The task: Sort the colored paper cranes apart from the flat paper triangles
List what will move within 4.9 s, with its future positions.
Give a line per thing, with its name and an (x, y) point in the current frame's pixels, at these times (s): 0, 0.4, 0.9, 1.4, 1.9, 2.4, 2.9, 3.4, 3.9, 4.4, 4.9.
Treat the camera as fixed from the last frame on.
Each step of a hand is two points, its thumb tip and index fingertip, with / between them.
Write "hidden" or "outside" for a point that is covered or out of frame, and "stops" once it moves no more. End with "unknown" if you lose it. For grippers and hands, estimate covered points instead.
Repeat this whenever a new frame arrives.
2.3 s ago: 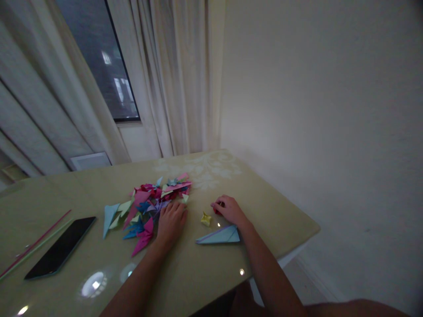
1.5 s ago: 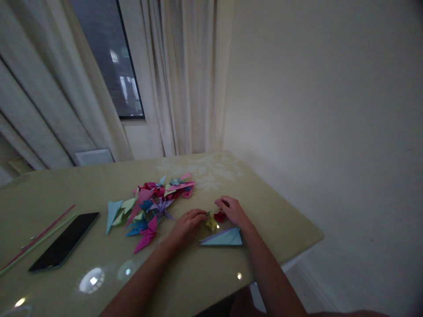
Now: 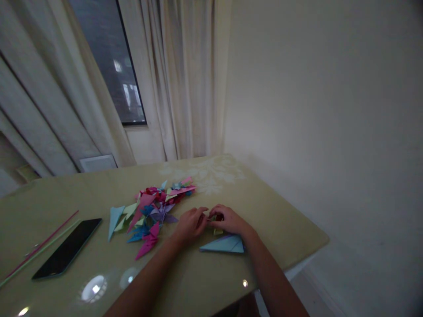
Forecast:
pink paper triangle: (184, 190) (184, 190) (189, 182) (207, 218) (196, 225) (226, 241) (228, 239) (226, 244) stops
lavender paper crane: (162, 213) (162, 213) (162, 213) (162, 213) (162, 213) (162, 213) (162, 213) (175, 210) (190, 206) (213, 222) (213, 214)
left hand: (205, 218)/(208, 211) (199, 198)/(201, 197) (183, 186)/(185, 189) (206, 223)/(203, 226) (209, 224)/(208, 219) (218, 243)/(219, 243) (220, 248)/(223, 242) (177, 221)/(184, 215) (187, 214)/(192, 212) (212, 240)/(220, 236) (202, 223)/(207, 215)
right hand: (208, 226)/(208, 219) (209, 222)/(211, 207) (217, 202)/(219, 197) (217, 216)/(219, 216) (216, 223)/(217, 228) (229, 203)/(225, 212) (235, 199)/(231, 206) (235, 198)/(232, 206) (230, 201)/(228, 208) (215, 221)/(214, 205) (218, 215)/(220, 214)

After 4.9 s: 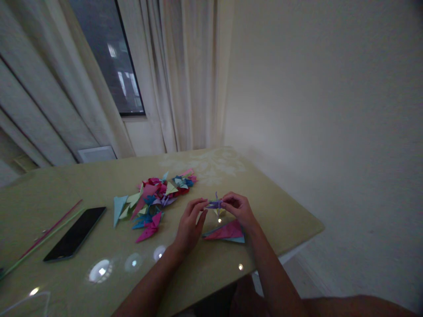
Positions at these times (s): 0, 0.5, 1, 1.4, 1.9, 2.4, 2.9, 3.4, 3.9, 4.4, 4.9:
lavender paper crane: (215, 203) (227, 190) (223, 185) (226, 192) stops
light green paper triangle: (171, 188) (171, 188) (171, 188) (171, 188) (174, 186) (182, 189) (190, 217) (214, 224) (212, 230) (217, 221) (232, 233)
left hand: (204, 211)/(210, 204) (176, 201)/(177, 194) (192, 217)/(208, 202) (165, 198)/(166, 186) (173, 198)/(177, 194) (175, 191)/(170, 185) (193, 200)/(188, 195) (217, 212)/(220, 219) (219, 217)/(216, 228) (221, 223)/(219, 222) (227, 228)/(233, 219)
right hand: (221, 204)/(222, 203) (229, 191)/(233, 193) (228, 187)/(228, 189) (230, 194)/(228, 192) stops

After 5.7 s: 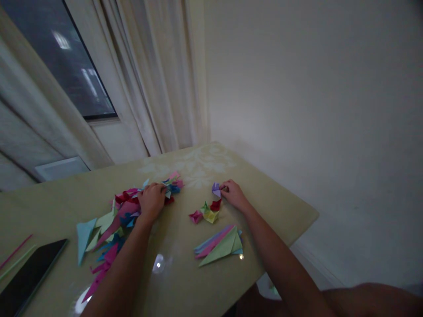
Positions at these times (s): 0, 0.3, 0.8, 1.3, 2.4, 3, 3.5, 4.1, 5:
light blue paper crane: (167, 186) (192, 186) (206, 192) stops
blue paper crane: (175, 188) (178, 189) (183, 189) (188, 189) (196, 214) stops
light pink paper crane: (180, 184) (180, 184) (180, 184) (180, 184) (188, 183) (186, 181) (187, 181) (194, 183) (193, 193)
left hand: (164, 188)/(165, 188) (189, 185)/(190, 184) (183, 185)/(185, 184) (185, 192)/(189, 192) (188, 189)/(189, 189) (185, 184)/(187, 177) (187, 182)/(191, 177) (192, 178)/(191, 177) (176, 181)/(178, 177)

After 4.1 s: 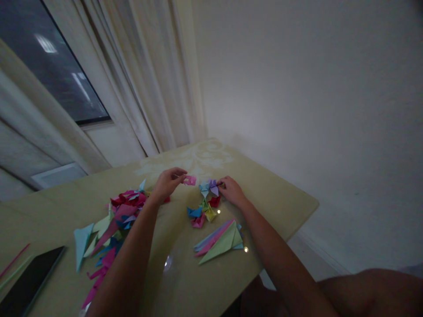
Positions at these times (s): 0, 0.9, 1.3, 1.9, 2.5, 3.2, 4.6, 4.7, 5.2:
light pink paper crane: (190, 180) (190, 191) stops
light green paper crane: hidden hidden (174, 185) (207, 181) (215, 189) (224, 199) (220, 207) stops
dark red paper crane: hidden hidden hidden (161, 198) (161, 198) (174, 199) (188, 219) (188, 219) (195, 232)
dark red paper crane: hidden hidden hidden hidden hidden hidden (169, 206) (177, 214) (182, 218)
left hand: (188, 176)/(187, 175) (172, 181)/(174, 176) (172, 184)/(174, 182) (206, 178)/(206, 178) (200, 176)/(204, 176) (176, 200)/(174, 202) (171, 210)/(172, 212) (178, 211)/(180, 214) (189, 213)/(193, 204)
right hand: (217, 187)/(215, 186) (218, 187)/(215, 185) (218, 187)/(216, 186) (212, 180)/(212, 178) (217, 181)/(219, 183) (224, 193)/(226, 193) (218, 190)/(220, 194) (218, 190)/(219, 194) (219, 195)/(213, 197)

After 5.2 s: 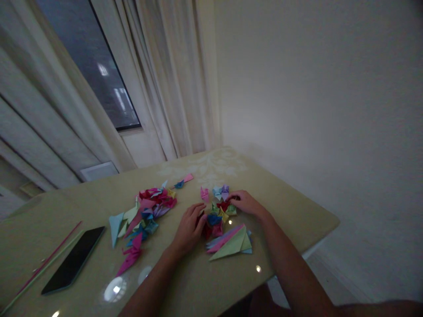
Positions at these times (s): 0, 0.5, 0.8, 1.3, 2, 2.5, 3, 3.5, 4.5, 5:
dark red paper crane: (196, 218) (200, 222) (200, 222) (200, 222) (200, 222) (204, 224) (208, 226) (200, 222) stops
yellow paper crane: (171, 193) (171, 193) (188, 203) (193, 210) (201, 210) (202, 210) stops
left hand: (203, 214)/(206, 207) (183, 199)/(182, 198) (193, 201)/(187, 207) (195, 201)/(195, 208) (195, 201)/(201, 203) (218, 236)/(217, 206) (220, 236)/(220, 207) (180, 191)/(179, 189) (201, 195)/(202, 194) (184, 191)/(184, 184)
right hand: (231, 201)/(225, 202) (229, 201)/(223, 202) (230, 202)/(224, 202) (230, 202)/(224, 201) (230, 200)/(224, 201) (224, 197)/(223, 204) (222, 201)/(222, 205) (229, 191)/(231, 200) (228, 189)/(223, 189) (229, 187)/(225, 188)

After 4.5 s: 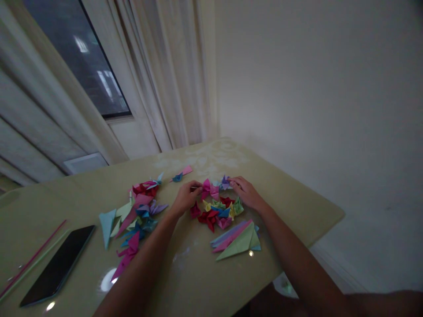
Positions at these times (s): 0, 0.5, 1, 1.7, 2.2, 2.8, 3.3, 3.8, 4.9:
dark blue paper crane: (178, 178) (181, 180) (184, 182) (195, 181) (207, 211) stops
light pink paper triangle: (187, 170) (187, 170) (187, 170) (187, 170) (187, 170) (192, 179) (232, 177) (234, 177) (252, 247)
left hand: (202, 188)/(203, 188) (183, 185)/(182, 177) (183, 185)/(185, 182) (190, 179)/(191, 179) (185, 184)/(180, 176) (185, 180)/(185, 184) (222, 178)/(221, 179) (228, 188)/(226, 189) (237, 249)/(245, 241)
right hand: (231, 183)/(225, 182) (232, 180)/(227, 181) (231, 182)/(228, 183) (230, 182)/(229, 184) (230, 184)/(229, 186) (230, 183)/(229, 186) (226, 186)/(223, 183) (230, 182)/(231, 185) (243, 172)/(239, 181)

